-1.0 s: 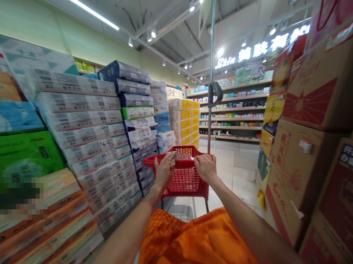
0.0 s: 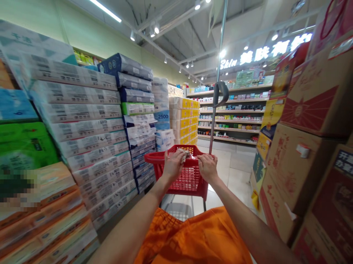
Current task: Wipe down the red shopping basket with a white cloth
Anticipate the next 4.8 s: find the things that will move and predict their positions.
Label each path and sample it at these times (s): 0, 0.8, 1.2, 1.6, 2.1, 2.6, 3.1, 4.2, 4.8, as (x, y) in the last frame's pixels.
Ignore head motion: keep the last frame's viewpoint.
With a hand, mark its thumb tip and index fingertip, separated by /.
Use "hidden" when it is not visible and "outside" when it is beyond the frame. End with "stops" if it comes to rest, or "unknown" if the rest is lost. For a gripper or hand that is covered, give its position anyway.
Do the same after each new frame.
white cloth: (184, 154) (189, 152) (176, 151) (179, 152) (194, 151) (176, 151) (156, 153) (172, 152) (155, 152)
left hand: (179, 159)/(183, 154) (187, 158)/(191, 153) (179, 156)/(181, 151) (183, 157)/(186, 151) (194, 158)/(198, 152) (179, 158)/(181, 152) (160, 158)/(161, 152) (166, 158)/(170, 152) (158, 156)/(159, 151)
right hand: (200, 159)/(196, 158) (202, 160)/(202, 148) (203, 160)/(202, 149) (210, 159)/(210, 148) (216, 157)/(218, 147) (206, 160)/(203, 155) (196, 162)/(193, 156) (203, 163)/(198, 157) (205, 163)/(199, 157)

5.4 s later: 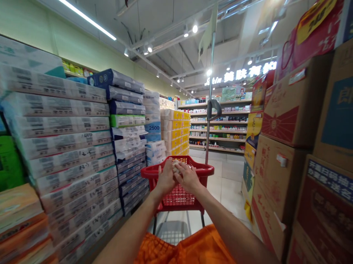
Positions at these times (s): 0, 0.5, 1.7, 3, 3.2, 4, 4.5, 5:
white cloth: (176, 168) (205, 167) (184, 168) (178, 167) (190, 166) (185, 167) (183, 166) (179, 168)
left hand: (179, 177)/(175, 162) (171, 180)/(168, 168) (172, 178)/(170, 168) (168, 176)/(164, 171) (167, 176)/(164, 170) (164, 176)/(162, 170) stops
right hand: (177, 173)/(176, 164) (203, 169)/(202, 168) (187, 175)/(183, 168) (180, 176)/(176, 168) (191, 172)/(187, 166) (188, 173)/(184, 166) (186, 174)/(181, 167) (180, 176)/(175, 168)

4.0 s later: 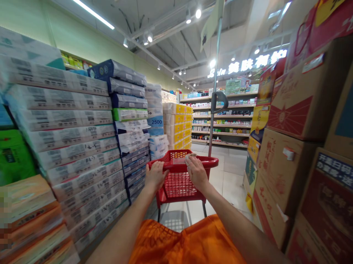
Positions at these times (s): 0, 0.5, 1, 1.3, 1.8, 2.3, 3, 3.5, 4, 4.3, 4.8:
white cloth: (189, 159) (186, 158) (182, 160) (195, 159) (182, 160) (181, 160) (153, 159) (154, 162) (161, 164) (154, 162) (150, 160)
left hand: (167, 168)/(165, 162) (167, 169)/(165, 162) (167, 169)/(165, 162) (168, 170)/(165, 163) (169, 167)/(165, 160) (181, 165)/(180, 159) (155, 165)/(158, 159) (155, 165)/(157, 161) (161, 163)/(163, 161) (157, 164)/(158, 161) (153, 162)/(156, 159)
right hand: (192, 165)/(187, 159) (189, 166)/(184, 159) (183, 168)/(179, 160) (191, 162)/(189, 156) (182, 162)/(181, 157) (199, 160)/(197, 154) (198, 166)/(196, 162) (203, 165)/(200, 162) (202, 167)/(199, 163) (203, 167)/(200, 163) (205, 165)/(200, 161)

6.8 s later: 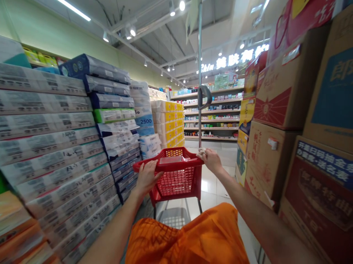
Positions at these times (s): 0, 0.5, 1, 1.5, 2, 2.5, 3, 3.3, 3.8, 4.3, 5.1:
red shopping basket cart: (174, 175) (173, 175) (174, 175) (175, 175) (174, 176) (174, 176) (174, 176) (175, 176) (177, 175) (170, 177) (166, 177)
white cloth: (201, 155) (197, 159) (199, 160) (200, 156) (192, 162) (190, 161) (182, 163) (171, 161) (191, 156) (193, 162) (184, 167)
left hand: (162, 170)/(159, 161) (162, 171)/(158, 161) (163, 171)/(159, 161) (165, 171)/(161, 161) (162, 171)/(161, 162) (159, 170)/(156, 162) (159, 171)/(155, 163) (161, 171)/(157, 163) (179, 174)/(176, 164) (183, 180)/(181, 165) (179, 183)/(177, 167)
right hand: (201, 155)/(198, 156) (198, 160)/(194, 156) (200, 160)/(196, 154) (201, 159)/(197, 153) (193, 164)/(188, 157) (190, 161)/(187, 155) (184, 164)/(180, 157) (175, 168)/(169, 160) (196, 158)/(191, 154) (197, 165)/(191, 162) (187, 168)/(182, 163)

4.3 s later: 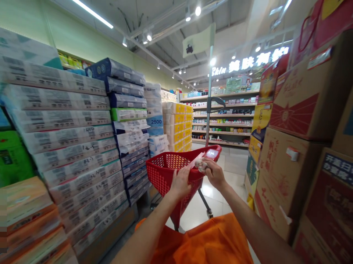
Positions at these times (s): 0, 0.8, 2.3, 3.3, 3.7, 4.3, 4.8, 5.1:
red shopping basket cart: (178, 177) (173, 178) (171, 177) (167, 180) stops
white cloth: (202, 165) (192, 169) (218, 150) (205, 158) (201, 169) (198, 155) (193, 161) (180, 169)
left hand: (191, 182)/(189, 166) (186, 185)/(185, 169) (172, 184)/(171, 172) (160, 192)/(162, 177) (161, 192)/(163, 176) (149, 198)/(151, 182) (142, 202)/(141, 185) (153, 192)/(151, 179)
right hand: (207, 168)/(200, 165) (195, 170)/(190, 165) (219, 157)/(213, 149) (208, 170)/(201, 163) (206, 179)/(198, 173) (197, 164)/(192, 159) (192, 167)/(188, 163) (178, 176)/(173, 170)

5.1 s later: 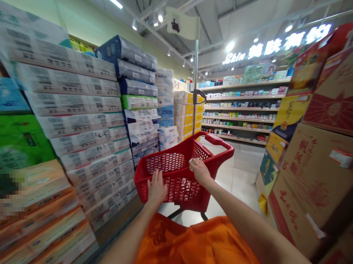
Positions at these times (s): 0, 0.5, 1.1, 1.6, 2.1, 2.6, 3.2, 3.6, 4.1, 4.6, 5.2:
white cloth: (192, 164) (191, 169) (165, 179) (142, 179) (157, 174) (188, 168) (198, 167) (188, 168) (162, 171) (163, 169) (187, 166)
left hand: (164, 184)/(162, 170) (188, 170)/(188, 166) (170, 180)/(169, 175) (143, 182)/(144, 179) (157, 175)/(160, 173) (182, 173)/(186, 166) (191, 174)/(195, 165) (184, 175)/(185, 166) (159, 176)/(164, 169) (160, 175)/(165, 168) (183, 170)/(188, 163)
right hand: (190, 170)/(185, 164) (197, 170)/(193, 161) (195, 171)/(195, 168) (191, 172)/(198, 173) (191, 172)/(196, 174) (205, 168)/(204, 161) (208, 171)/(204, 162) (206, 171)/(203, 162) (207, 171)/(204, 162) (214, 168)/(211, 159) (219, 166)/(215, 156)

